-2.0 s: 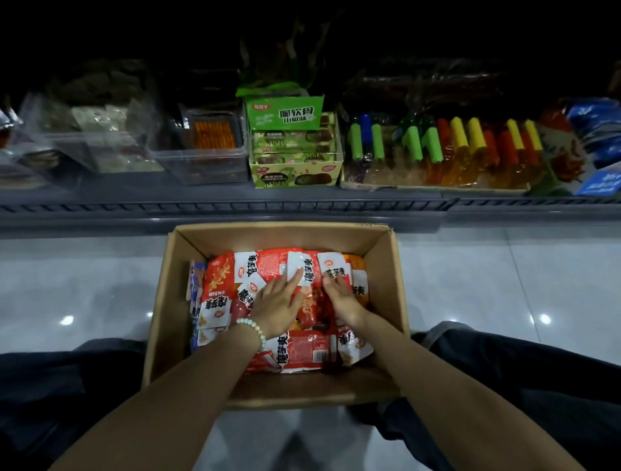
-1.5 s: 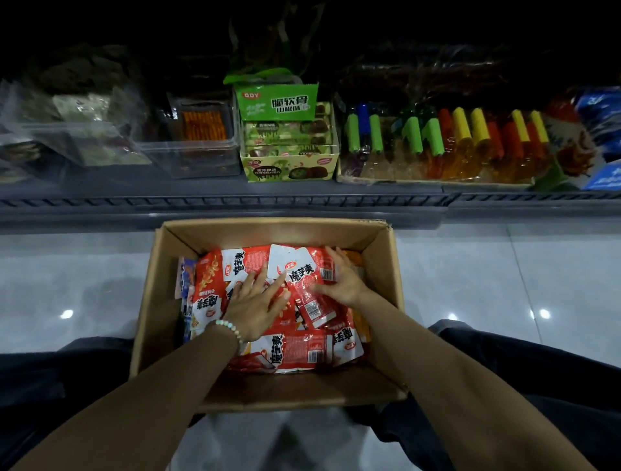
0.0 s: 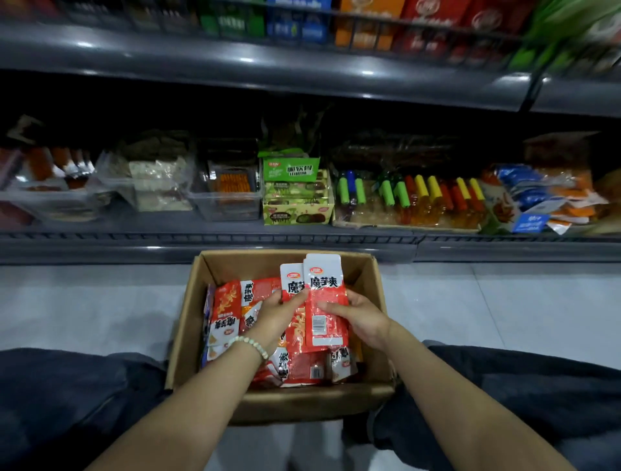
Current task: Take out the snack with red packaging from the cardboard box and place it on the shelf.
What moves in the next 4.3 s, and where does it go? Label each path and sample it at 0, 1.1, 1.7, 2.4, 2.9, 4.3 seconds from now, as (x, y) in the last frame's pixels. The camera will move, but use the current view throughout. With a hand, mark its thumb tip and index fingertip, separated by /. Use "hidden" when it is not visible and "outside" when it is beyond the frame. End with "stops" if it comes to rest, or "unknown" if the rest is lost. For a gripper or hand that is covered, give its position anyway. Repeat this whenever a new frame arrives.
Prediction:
bunch of red and white snack packets: (318, 303) (299, 288) (297, 287) (334, 185) outside outside
left hand: (313, 282)/(285, 290) (302, 260)/(301, 272) (293, 255)/(296, 267) (335, 169)/(337, 144) outside outside
right hand: (316, 308)/(317, 296) (299, 280)/(307, 268) (303, 275)/(303, 263) (337, 166)/(347, 148) outside outside

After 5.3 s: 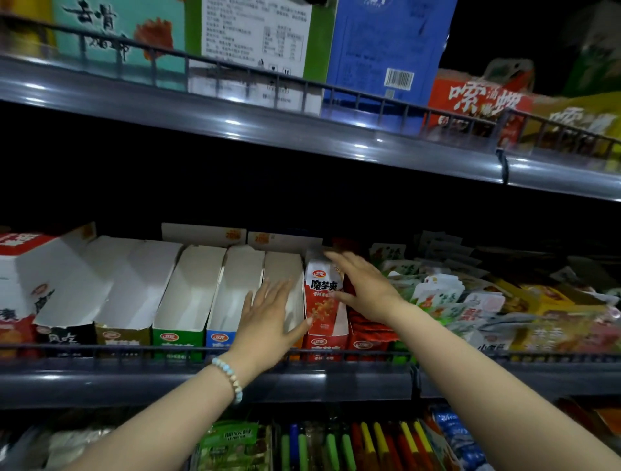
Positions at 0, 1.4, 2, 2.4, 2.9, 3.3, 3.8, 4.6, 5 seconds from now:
left hand: (314, 312)/(291, 271) outside outside outside outside outside outside outside outside
right hand: (329, 291)/(326, 247) outside outside outside outside outside outside outside outside

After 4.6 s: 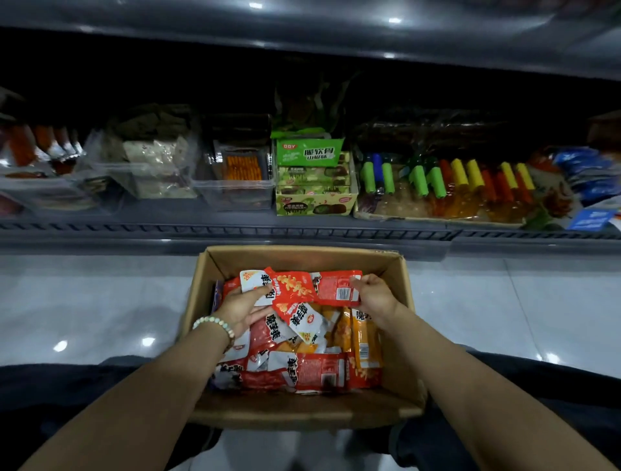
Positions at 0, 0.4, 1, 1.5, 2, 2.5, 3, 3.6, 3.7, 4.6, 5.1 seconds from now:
bunch of red and white snack packets: (291, 289) (292, 263) (368, 228) (351, 237) (357, 259) (346, 254) (352, 238) (368, 213) (375, 204) outside outside
left hand: (276, 284)/(261, 285) (270, 265)/(273, 262) (378, 250)/(351, 226) (344, 254)/(350, 245) (375, 257)/(359, 245) (356, 257)/(347, 252) (340, 212)/(340, 222) (363, 209)/(372, 203) (364, 196)/(379, 193) outside outside
right hand: (352, 277)/(353, 283) (426, 236)/(425, 227) (382, 245)/(375, 233) (421, 218)/(411, 203) (363, 249)/(367, 200) (385, 233)/(399, 233) (376, 245)/(381, 239) (389, 215)/(377, 208) (404, 197)/(394, 184) unknown

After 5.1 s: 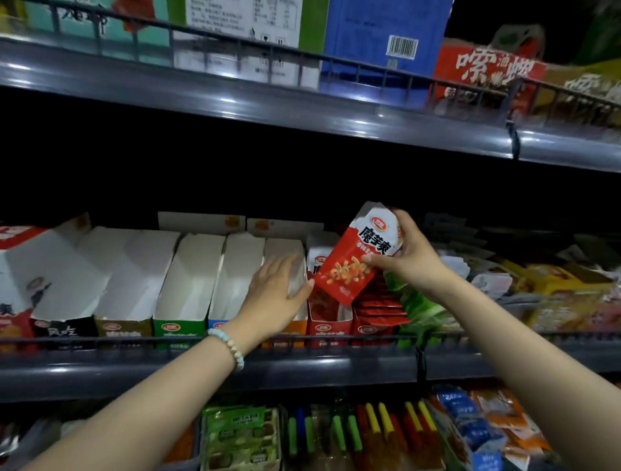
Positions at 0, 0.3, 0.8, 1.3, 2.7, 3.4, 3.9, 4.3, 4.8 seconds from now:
bunch of red and white snack packets: (359, 255) (335, 265) (326, 285) stops
left hand: (313, 276)/(298, 246) (322, 299)/(306, 258) (322, 302)/(307, 262) (306, 339)/(292, 297) outside outside outside outside outside
right hand: (363, 258)/(376, 213) (337, 267)/(345, 222) (329, 285)/(322, 240) (327, 294)/(329, 247) outside outside outside outside outside

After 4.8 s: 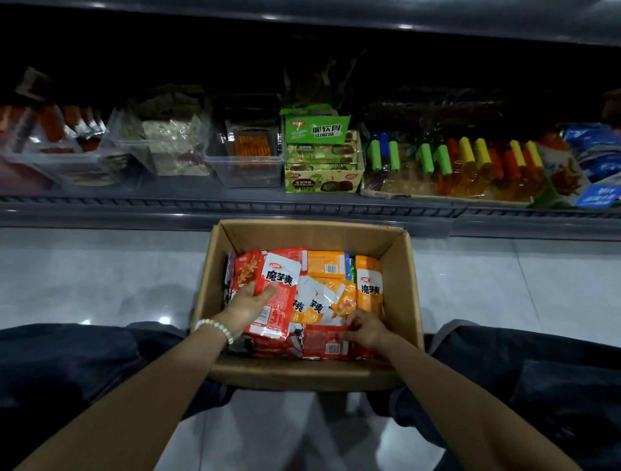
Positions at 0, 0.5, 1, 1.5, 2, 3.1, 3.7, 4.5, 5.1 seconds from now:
bunch of red and white snack packets: (275, 295) (276, 271) (320, 240) (342, 226) (359, 217) (316, 237) (358, 177) outside outside
left hand: (287, 273)/(270, 276) (277, 260)/(281, 265) (314, 215)/(322, 217) (289, 207)/(295, 208) (323, 211)/(327, 205) (352, 215)/(347, 231) (380, 140)/(402, 178) outside outside
right hand: (341, 334)/(345, 324) (378, 263)/(380, 265) (347, 252)/(351, 244) (376, 219)/(366, 221) (377, 209)/(372, 210) (384, 193)/(342, 196) (401, 150)/(422, 84) outside outside

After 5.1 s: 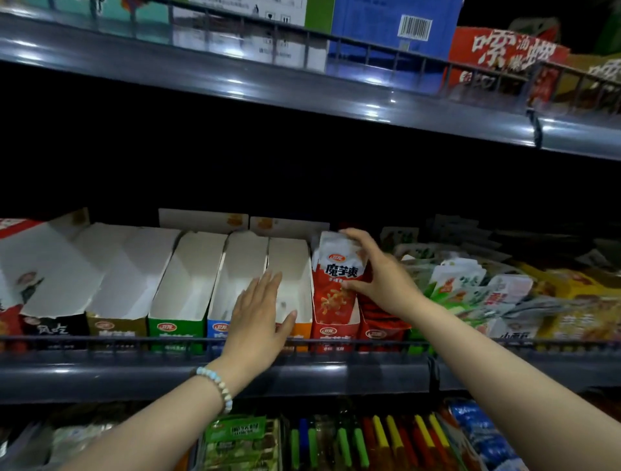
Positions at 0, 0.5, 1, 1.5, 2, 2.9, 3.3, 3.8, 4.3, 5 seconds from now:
left hand: (298, 304)/(278, 264) (292, 308)/(275, 264) (281, 359)/(266, 305) outside outside outside outside outside outside outside/(268, 464)
right hand: (341, 282)/(343, 231) (327, 286)/(338, 237) (326, 317)/(337, 261) outside outside outside outside outside outside outside/(324, 418)

